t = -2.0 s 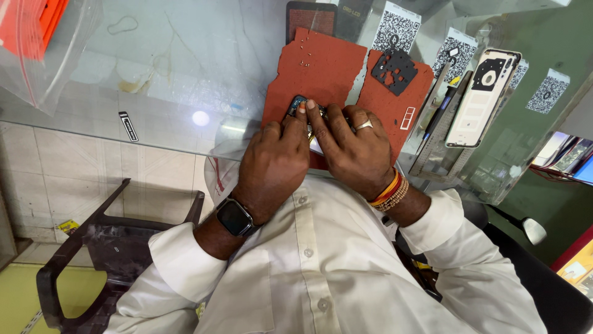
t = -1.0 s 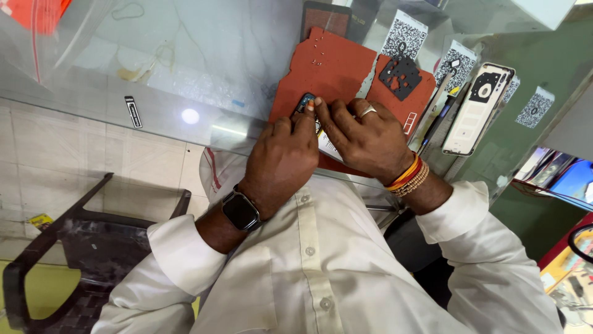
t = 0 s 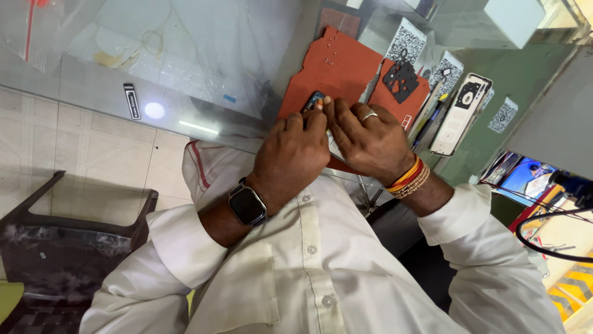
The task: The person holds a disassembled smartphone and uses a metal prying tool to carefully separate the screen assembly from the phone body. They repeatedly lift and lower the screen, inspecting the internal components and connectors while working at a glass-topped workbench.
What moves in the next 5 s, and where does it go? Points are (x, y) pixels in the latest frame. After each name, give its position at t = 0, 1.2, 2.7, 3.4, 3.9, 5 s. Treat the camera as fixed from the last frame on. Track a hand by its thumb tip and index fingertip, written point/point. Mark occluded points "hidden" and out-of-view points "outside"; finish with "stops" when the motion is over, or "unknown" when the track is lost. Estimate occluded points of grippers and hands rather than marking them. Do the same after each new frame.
opened smartphone with exposed battery: (332, 136) (334, 126) (324, 132) (320, 133) stops
left hand: (313, 126)/(307, 125) (310, 126)/(306, 115) (299, 133)/(306, 105) (296, 129)/(303, 104) (295, 133)/(299, 105) (293, 136)/(299, 106)
right hand: (339, 126)/(329, 97) (334, 99)/(336, 92) (316, 103)/(321, 97) (315, 102)/(319, 99) (310, 104)/(315, 101) (305, 102)/(314, 99)

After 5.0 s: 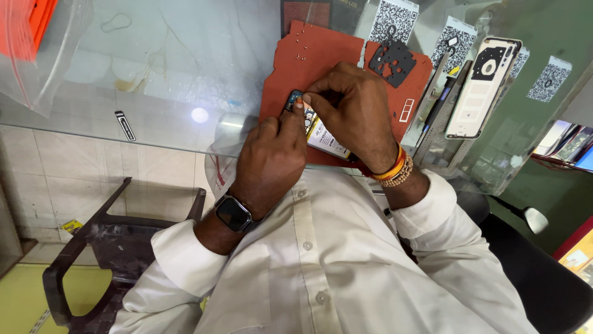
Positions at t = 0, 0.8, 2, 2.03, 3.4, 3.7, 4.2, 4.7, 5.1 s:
opened smartphone with exposed battery: (320, 128) (322, 128) (324, 129) (324, 128) (344, 121) (346, 121) (344, 117) (341, 118) (333, 113)
left hand: (296, 133)/(297, 102) (294, 132)/(298, 101) (293, 134)/(299, 103) (294, 134)/(299, 102) (313, 128)/(315, 97) (316, 125)/(317, 98) (313, 120)/(312, 99) (309, 121)/(312, 97) (299, 117)/(300, 101)
right hand: (304, 97)/(312, 92) (309, 97)/(316, 92) (309, 98)/(316, 93) (308, 98)/(316, 93) (335, 82)/(337, 83) (335, 84)/(337, 83) (328, 80)/(329, 77) (328, 79)/(330, 75) (316, 76)/(321, 73)

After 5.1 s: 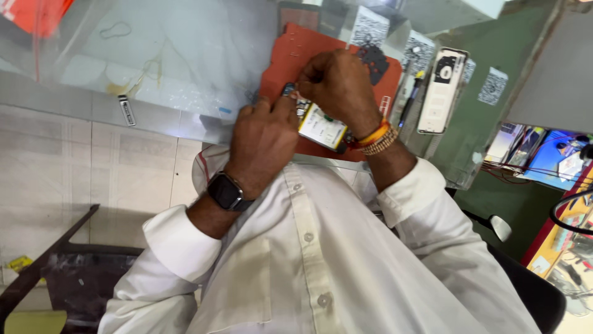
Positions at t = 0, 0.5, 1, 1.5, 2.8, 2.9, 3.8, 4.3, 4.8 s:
opened smartphone with exposed battery: (318, 119) (313, 114) (314, 111) (318, 101) (322, 98) (324, 96) (320, 95) (326, 88) (322, 91)
left hand: (288, 121)/(289, 106) (280, 113)/(282, 88) (285, 94)/(286, 87) (291, 96)/(294, 86) (303, 85)/(299, 73) (312, 83)/(305, 65) (278, 85)/(330, 47) (291, 58)/(310, 49) (298, 70)/(309, 70)
right hand: (302, 86)/(306, 83) (296, 77)/(301, 75) (301, 68)/(302, 66) (297, 131)/(301, 117) (323, 122)/(346, 75) (334, 114)/(351, 69) (330, 120)/(360, 79) (319, 115)/(364, 87) (314, 118)/(355, 93)

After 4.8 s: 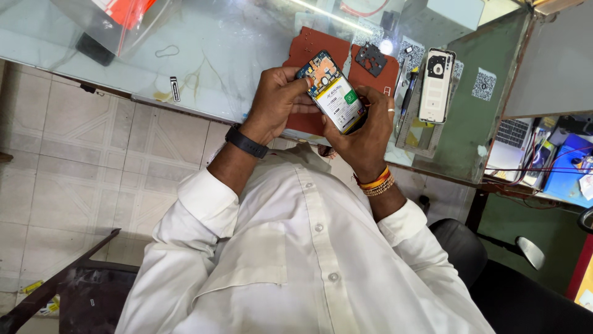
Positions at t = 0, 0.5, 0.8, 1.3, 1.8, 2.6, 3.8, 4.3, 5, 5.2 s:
opened smartphone with exposed battery: (332, 93) (333, 102) (328, 118) (324, 134) (328, 139) (313, 136) (320, 138) (318, 136) (328, 96) (328, 93)
left hand: (311, 76)/(320, 78) (312, 88)/(321, 85) (310, 98)/(320, 96) (310, 108)/(320, 101) (313, 115)/(323, 106) (303, 112)/(314, 106) (311, 111)/(317, 113) (306, 109)/(315, 109) (312, 85)/(321, 81) (313, 85)/(321, 81)
right hand: (325, 117)/(360, 90) (330, 107)/(353, 81) (349, 94)/(347, 86) (345, 95)/(339, 90) (351, 101)/(346, 101) (338, 102)/(334, 99) (331, 106)/(338, 93) (339, 109)/(334, 101) (308, 121)/(321, 86) (314, 120)/(320, 88)

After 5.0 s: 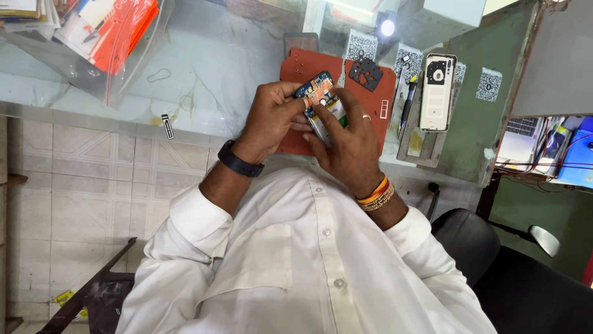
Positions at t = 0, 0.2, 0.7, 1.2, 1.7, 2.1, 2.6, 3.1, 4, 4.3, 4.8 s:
opened smartphone with exposed battery: (325, 109) (324, 106) (334, 98) (339, 113) (324, 110) (320, 112) (321, 111) (322, 111) stops
left hand: (308, 99)/(317, 92) (309, 98)/(317, 92) (309, 72)/(312, 47) (339, 87)/(340, 41) (325, 84)/(322, 43) (325, 90)/(320, 49) (328, 92)/(323, 50) (330, 93)/(325, 50) (334, 96)/(328, 52) stops
right hand: (306, 136)/(317, 103) (312, 134)/(315, 103) (337, 122)/(339, 97) (344, 113)/(342, 89) (339, 107)/(338, 90) (336, 110)/(333, 107) (337, 109)/(337, 105) (338, 110)/(337, 106) (342, 110)/(340, 108) (343, 110)/(341, 109) (345, 111)/(345, 110)

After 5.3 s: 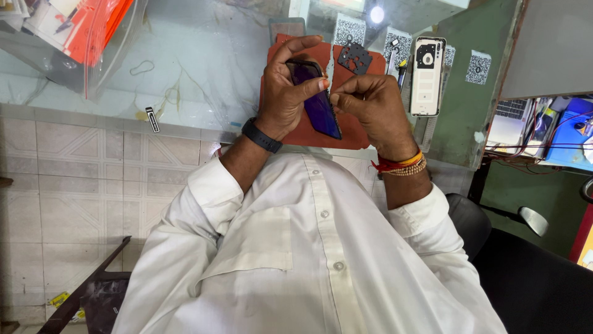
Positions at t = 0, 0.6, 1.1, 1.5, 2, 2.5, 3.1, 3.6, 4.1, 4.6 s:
opened smartphone with exposed battery: (315, 102) (315, 103) (316, 102) (314, 99) (306, 89) (298, 97) (304, 108) (305, 110) (306, 98) (300, 82)
left hand: (327, 83)/(317, 39) (327, 84)/(318, 40) (329, 84)/(320, 41) (323, 81)/(315, 36) (292, 78)/(298, 11) (268, 66)/(319, 57) (277, 79)/(320, 75) (277, 78)/(325, 81) (298, 68)/(307, 62) (291, 61)/(298, 51)
right hand: (336, 97)/(334, 95) (336, 98)/(333, 95) (337, 99)/(335, 96) (334, 99)/(332, 95) (308, 132)/(319, 97) (323, 105)/(330, 94) (323, 97)/(325, 91) (324, 99)/(325, 93) (319, 102)/(316, 95) (310, 99)/(311, 87)

